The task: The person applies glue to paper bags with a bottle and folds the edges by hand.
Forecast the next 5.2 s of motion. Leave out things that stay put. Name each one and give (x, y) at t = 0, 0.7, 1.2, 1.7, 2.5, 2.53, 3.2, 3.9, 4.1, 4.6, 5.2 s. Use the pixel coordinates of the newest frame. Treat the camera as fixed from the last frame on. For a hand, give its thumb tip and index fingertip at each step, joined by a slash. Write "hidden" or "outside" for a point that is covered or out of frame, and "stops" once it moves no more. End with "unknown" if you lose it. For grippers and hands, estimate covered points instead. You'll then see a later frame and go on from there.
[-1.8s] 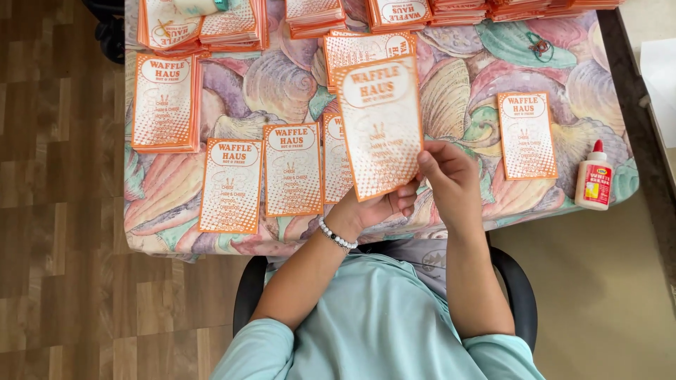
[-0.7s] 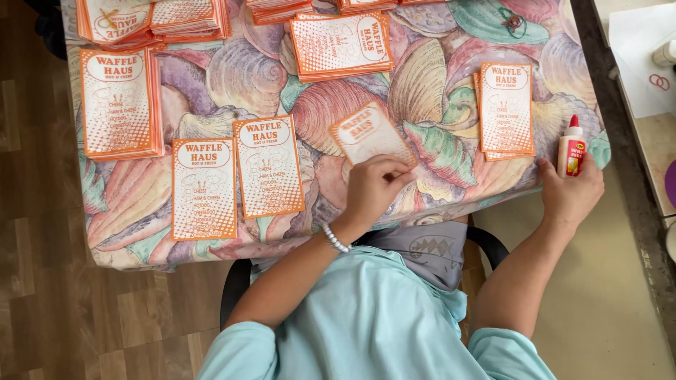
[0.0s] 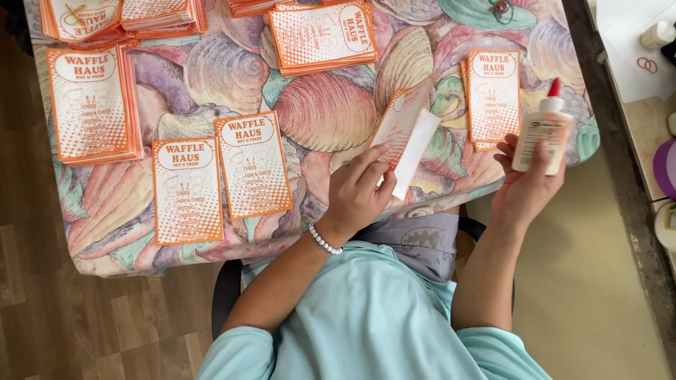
white glue bottle with red tip: (543, 134) (513, 117) (514, 117) (581, 126) (585, 136) (585, 136) (583, 133) (584, 148) (512, 141) (436, 122) (433, 165)
orange and white Waffle Haus paper bag: (405, 139) (395, 136) (393, 135) (401, 142) (401, 142) (401, 142) (397, 140) (419, 133) (429, 117) (399, 124) (398, 124)
left hand: (387, 164)/(384, 171) (475, 172)/(471, 133) (481, 165)/(470, 141) (410, 130)/(389, 145) (386, 200)/(367, 214) (389, 195)/(370, 208) (416, 194)/(408, 190) (442, 169)/(424, 169) (417, 152)/(405, 146) (366, 180)/(357, 163) (350, 209)/(356, 181)
right hand: (541, 142)/(545, 131) (514, 123)/(525, 126) (515, 124)/(525, 128) (584, 137)/(592, 125) (589, 141)/(587, 147) (589, 141)/(587, 147) (587, 139)/(584, 142) (589, 162)/(594, 137) (524, 150)/(521, 137) (439, 132)/(450, 126) (434, 164)/(449, 168)

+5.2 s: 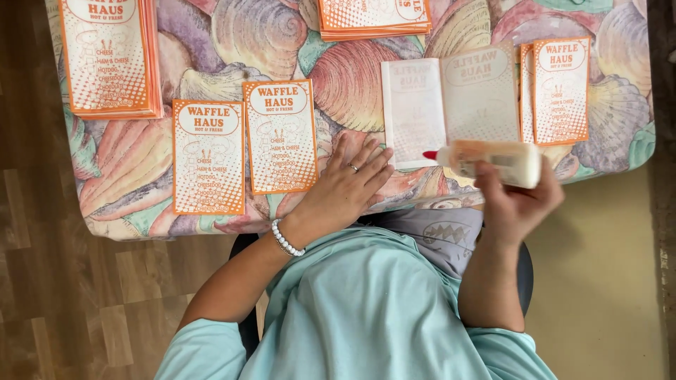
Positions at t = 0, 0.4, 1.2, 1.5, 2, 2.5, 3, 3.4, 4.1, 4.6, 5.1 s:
white glue bottle with red tip: (489, 161) (444, 155) (448, 163) (436, 156) (441, 157) (445, 157) (475, 154) (503, 153) (549, 152) (569, 157) (460, 156)
right hand: (484, 159)/(499, 165) (439, 157)/(458, 150) (436, 169)/(465, 164) (429, 154)/(450, 151) (436, 155)/(454, 151) (440, 155)/(459, 148) (471, 152)/(491, 148) (501, 146)/(516, 152) (552, 142)/(564, 151) (572, 145)/(589, 153) (458, 155)/(476, 146)

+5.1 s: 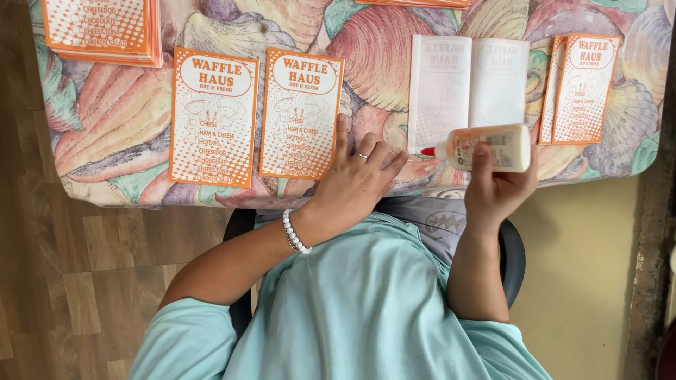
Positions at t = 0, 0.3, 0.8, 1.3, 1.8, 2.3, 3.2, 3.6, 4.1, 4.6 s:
white glue bottle with red tip: (484, 149) (469, 140) (466, 108) (469, 70) (474, 19) (522, 4) (630, 130) (648, 139) stops
orange and white Waffle Haus paper bag: (468, 96) (465, 94) (457, 86) (453, 92) (451, 91) (457, 98) (470, 121) (479, 146) (441, 153) (499, 177)
left hand: (391, 183)/(402, 155) (391, 180)/(403, 153) (383, 179)/(400, 151) (384, 178)/(403, 151) (384, 176)/(401, 150) (384, 174)/(397, 160) (458, 72)/(504, 27) (431, 98)/(489, 39) (384, 108)/(418, 60) (477, 155)/(467, 153)
right hand: (484, 147)/(502, 140) (470, 140)/(487, 131) (466, 101)/(486, 99) (470, 60)/(490, 66) (473, 9)/(489, 15) outside/(521, 24) (635, 137)/(637, 149) (675, 173)/outside (471, 151)/(535, 83) (522, 194)/(659, 118)

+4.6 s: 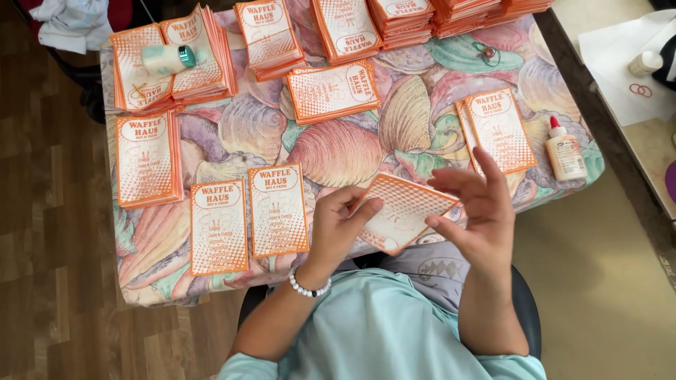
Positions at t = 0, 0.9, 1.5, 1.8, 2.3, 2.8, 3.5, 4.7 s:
orange and white Waffle Haus paper bag: (401, 213) (405, 225) (405, 235) (421, 220) (386, 235) (381, 192) (414, 204) (407, 215)
left hand: (383, 202)/(377, 202) (388, 202)/(386, 198) (363, 202)/(367, 204) (391, 225)/(381, 173) (360, 199)/(359, 197) (321, 169)/(328, 171) (350, 191)/(351, 183) (344, 199)/(344, 196)
right hand: (422, 222)/(481, 146) (436, 205)/(504, 159) (445, 204)/(522, 156) (453, 200)/(534, 156) (494, 187)/(561, 152) (416, 205)/(438, 168) (479, 189)/(528, 157) (483, 195)/(553, 147)

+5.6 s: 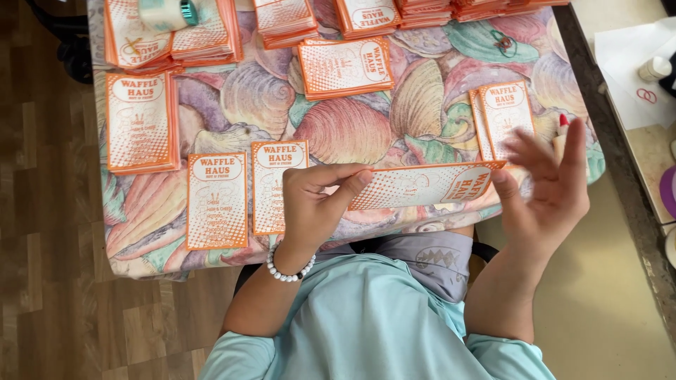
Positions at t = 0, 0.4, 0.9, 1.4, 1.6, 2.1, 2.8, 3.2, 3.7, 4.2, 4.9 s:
orange and white Waffle Haus paper bag: (423, 186) (393, 196) (409, 195) (401, 192) (409, 201) (404, 190) (394, 197) (377, 192) (383, 188) (388, 195) (389, 189)
left hand: (368, 173)/(367, 168) (369, 174)/(372, 171) (354, 172)/(354, 169) (339, 171)/(339, 169) (348, 178)/(347, 178) (358, 173)/(353, 171) (359, 177)/(359, 176) (323, 166)/(322, 167) (327, 180)/(327, 177) (332, 180)/(335, 180) (337, 177)/(338, 173)
right hand: (496, 171)/(582, 125) (395, 169)/(400, 172) (510, 194)/(518, 123) (463, 173)/(513, 130) (479, 173)/(524, 131) (475, 165)/(521, 127) (424, 169)/(426, 174) (504, 171)/(500, 119) (424, 164)/(458, 122) (431, 167)/(460, 126) (430, 169)/(460, 120)

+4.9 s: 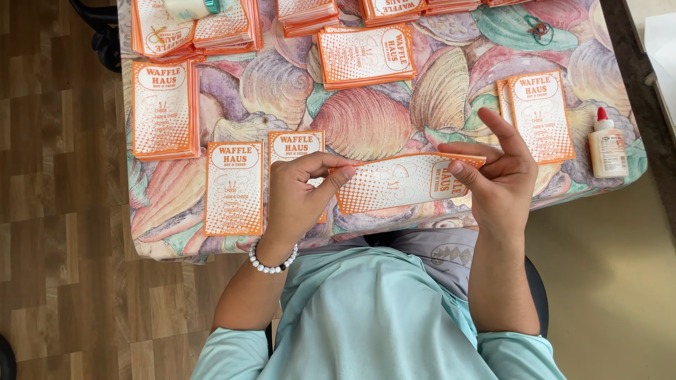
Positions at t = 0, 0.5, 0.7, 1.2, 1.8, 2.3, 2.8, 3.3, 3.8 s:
orange and white Waffle Haus paper bag: (405, 183) (406, 191) (382, 181) (406, 192) (376, 185) (388, 189) (422, 195) (444, 194) (444, 131)
left hand: (351, 169)/(352, 165) (351, 177)/(348, 174) (323, 167)/(321, 170) (365, 179)/(366, 175) (315, 174)/(313, 177) (325, 183)/(323, 181) (274, 167)/(277, 172) (429, 174)/(424, 176) (398, 126)/(398, 124)
right hand: (448, 163)/(484, 111) (467, 156)/(515, 110) (572, 122)/(631, 94) (371, 167)/(385, 178) (572, 137)/(563, 145) (445, 154)/(465, 121) (493, 167)/(517, 140) (478, 176)/(496, 157) (477, 201)/(496, 151)

